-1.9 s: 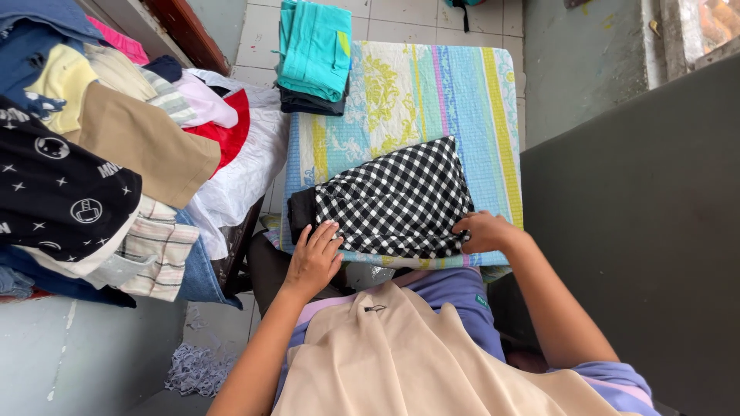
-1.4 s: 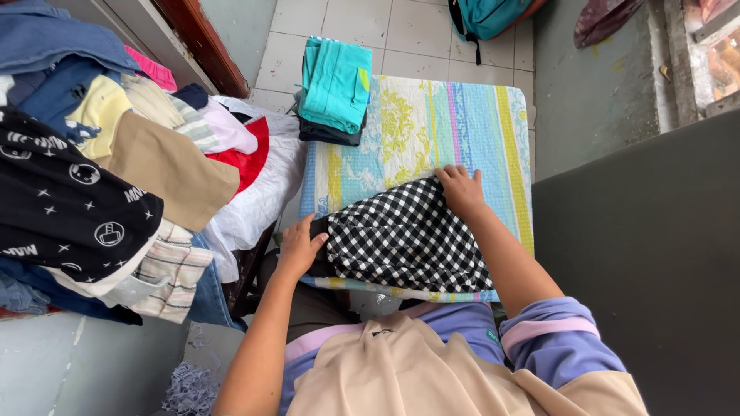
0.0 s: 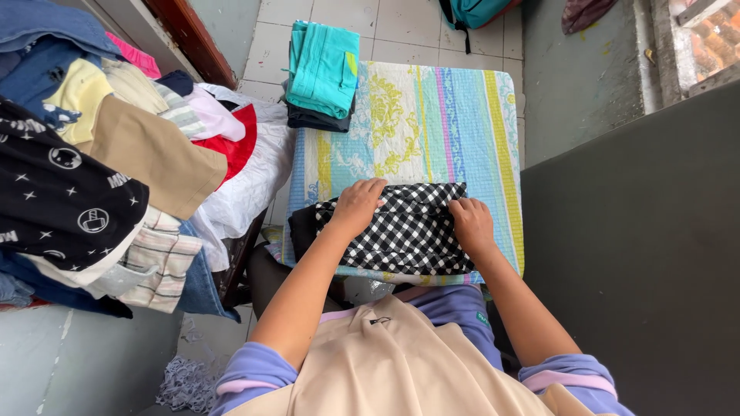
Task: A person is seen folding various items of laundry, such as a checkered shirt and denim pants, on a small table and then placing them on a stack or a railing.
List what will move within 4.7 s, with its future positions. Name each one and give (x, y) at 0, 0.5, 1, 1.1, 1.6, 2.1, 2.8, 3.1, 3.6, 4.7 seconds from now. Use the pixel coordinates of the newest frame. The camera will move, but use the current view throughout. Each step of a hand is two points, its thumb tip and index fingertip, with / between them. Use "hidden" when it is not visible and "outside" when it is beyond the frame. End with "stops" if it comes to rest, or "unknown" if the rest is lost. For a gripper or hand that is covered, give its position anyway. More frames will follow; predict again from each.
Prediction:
black-and-white checkered garment: (393, 229) (395, 234) (389, 233) (387, 232) (387, 231) (392, 225) (406, 217) (417, 219) (426, 215) (435, 207)
left hand: (383, 202)/(385, 183) (376, 206)/(375, 213) (370, 212)/(372, 208) (347, 217)/(345, 208) (323, 237)/(291, 242) (313, 240)/(289, 234) (340, 265)/(309, 265) (378, 274)/(349, 255) (396, 247)/(391, 214) (402, 246)/(393, 209)
right hand: (455, 209)/(453, 207) (457, 216)/(456, 218) (419, 223)/(409, 201) (420, 224)/(410, 202) (442, 191)/(448, 178) (459, 241)/(472, 225) (395, 288)/(388, 250) (360, 282)/(364, 247) (398, 242)/(401, 236) (436, 242)/(438, 229)

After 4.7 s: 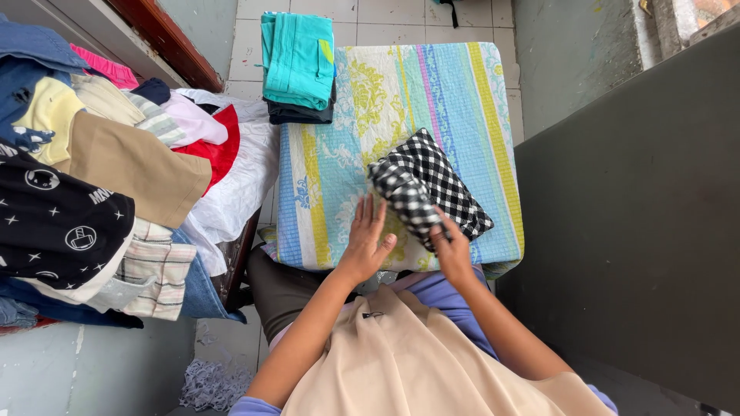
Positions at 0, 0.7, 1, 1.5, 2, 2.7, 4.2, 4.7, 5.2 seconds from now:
black-and-white checkered garment: (428, 191) (446, 186) (446, 186) (447, 187) (416, 202) (379, 218) (282, 31) (287, 43) (287, 43)
blue denim pants: (35, 44) (35, 44) (35, 44) (35, 44) (35, 44) (35, 44) (35, 44) (35, 44) outside
left hand: (396, 234)/(384, 198) (410, 246)/(403, 220) (398, 232)/(393, 212) (417, 220)/(410, 211) (398, 228)/(393, 226) (361, 245)/(373, 235) (312, 214)/(317, 209) (317, 206)/(322, 200) outside
right hand: (432, 226)/(433, 213) (489, 193)/(484, 189) (489, 199)/(495, 201) (470, 182)/(489, 184) (434, 209)/(439, 211) (402, 218)/(393, 219) (271, 68)/(275, 35) (314, 144)/(314, 111) (375, 228)/(372, 208)

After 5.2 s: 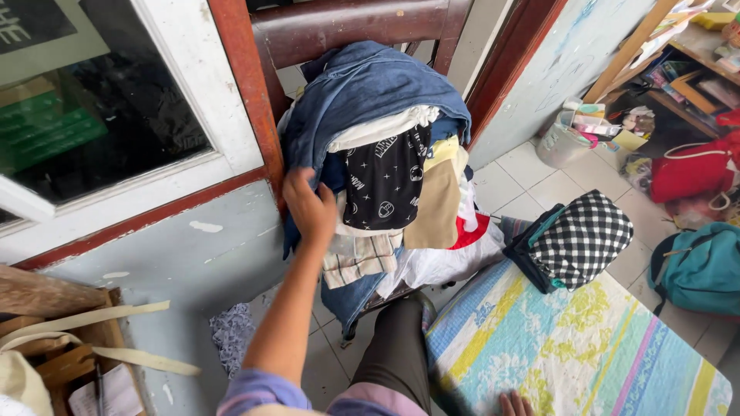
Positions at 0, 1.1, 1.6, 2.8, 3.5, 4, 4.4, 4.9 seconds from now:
blue denim pants: (364, 92) (455, 189) (444, 358) outside (523, 383) (523, 380) (514, 409) (515, 413)
left hand: (320, 186)/(312, 172) (537, 194)/(524, 209) outside/(499, 394) outside/(452, 397) (406, 354)/(397, 328) (414, 333)/(405, 307) (373, 358)/(378, 358) (364, 372)/(370, 371)
right hand: (492, 396)/(503, 379) (496, 374)/(517, 355) (524, 373)/(530, 353) outside outside outside outside outside

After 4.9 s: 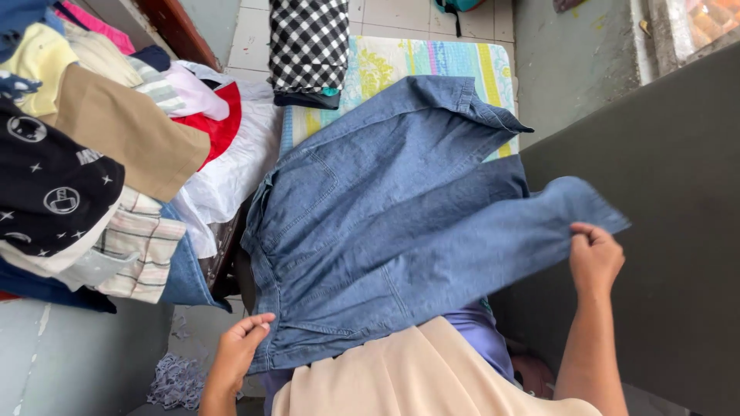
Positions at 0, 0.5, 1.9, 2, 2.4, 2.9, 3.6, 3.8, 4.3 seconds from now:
black-and-white checkered garment: (309, 42) (309, 42) (309, 42) (309, 42) (309, 42) (308, 15) outside (348, 27) (467, 195)
blue denim pants: (399, 225) (377, 224) (390, 218) (393, 217) (397, 192) stops
left hand: (267, 326)/(274, 318) (262, 323)/(263, 321) (261, 291)/(264, 270) (264, 290)/(265, 270) (293, 206)/(290, 192) (281, 63)/(269, 61) outside/(288, 14) (291, 23)/(313, 38) (440, 184)/(453, 187)
right hand: (582, 240)/(572, 226) (506, 161)/(523, 142) (468, 170)/(482, 150) (462, 176)/(475, 158) (381, 81)/(384, 92) (314, 18)/(358, 28) outside (367, 36)/(372, 25) (481, 194)/(465, 178)

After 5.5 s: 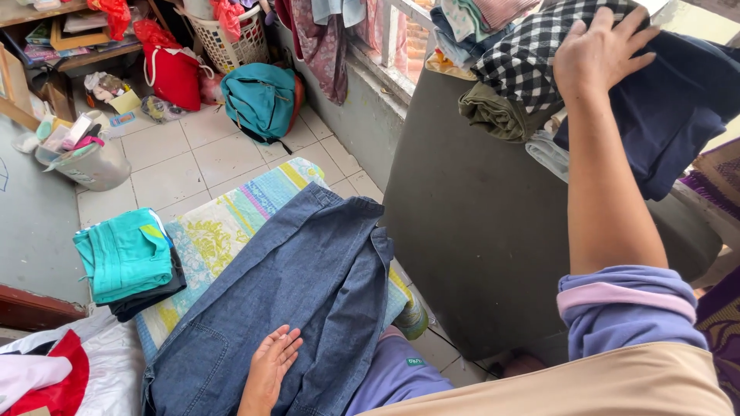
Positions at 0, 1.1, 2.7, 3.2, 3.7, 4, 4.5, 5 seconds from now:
black-and-white checkered garment: (543, 52) hidden (540, 88) stops
folded turquoise garment: (124, 254) (124, 254) (206, 254) outside outside (632, 5) outside (666, 105)
folded dark gray garment: (150, 296) (150, 296) (240, 303) (508, 26) (552, 60) (548, 63) (577, 69) (603, 14)
left hand: (284, 333)/(288, 328) (216, 331)/(214, 320) (208, 355)/(184, 345) unknown
right hand: (586, 21)/(604, 12) (399, 131)/(408, 124) (221, 254)/(229, 253) outside (625, 25)/(616, 35) (625, 20)/(624, 46) outside (701, 93)/(728, 92)

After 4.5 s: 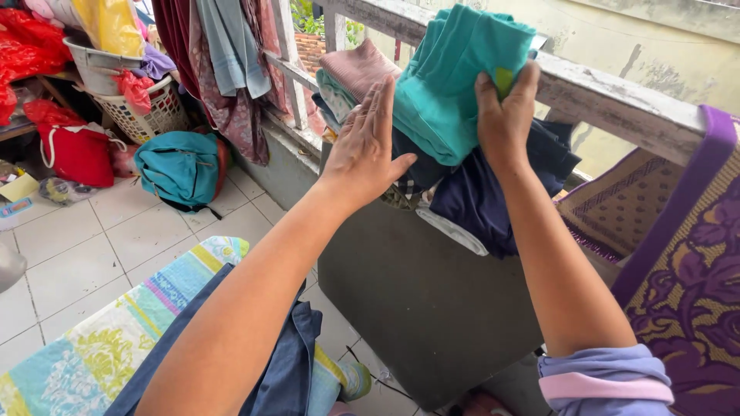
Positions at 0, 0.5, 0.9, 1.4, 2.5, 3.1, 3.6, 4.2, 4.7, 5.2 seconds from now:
blue denim pants: (272, 364) (272, 364) (272, 364) (272, 364) (272, 364) (272, 364) (272, 364) outside outside outside
folded turquoise garment: (460, 81) (513, 168) (513, 165) (501, 173) (500, 168) hidden hidden hidden hidden hidden
folded dark gray garment: (422, 156) (442, 99) (445, 100) (430, 124) (418, 126) hidden hidden hidden hidden hidden
left hand: (416, 155)/(392, 82) (424, 136)/(427, 107) (449, 103)/(494, 73) (451, 116)/(462, 102) (360, 317)/(359, 288) outside outside outside outside outside
right hand: (485, 74)/(505, 71) (536, 158)/(558, 154) (538, 158)/(576, 149) (526, 155)/(507, 139) (383, 267)/(373, 264) (292, 397)/(291, 360) (319, 341)/(346, 312) (275, 296)/(314, 283) (240, 178)/(237, 171) (329, 280)/(350, 265)

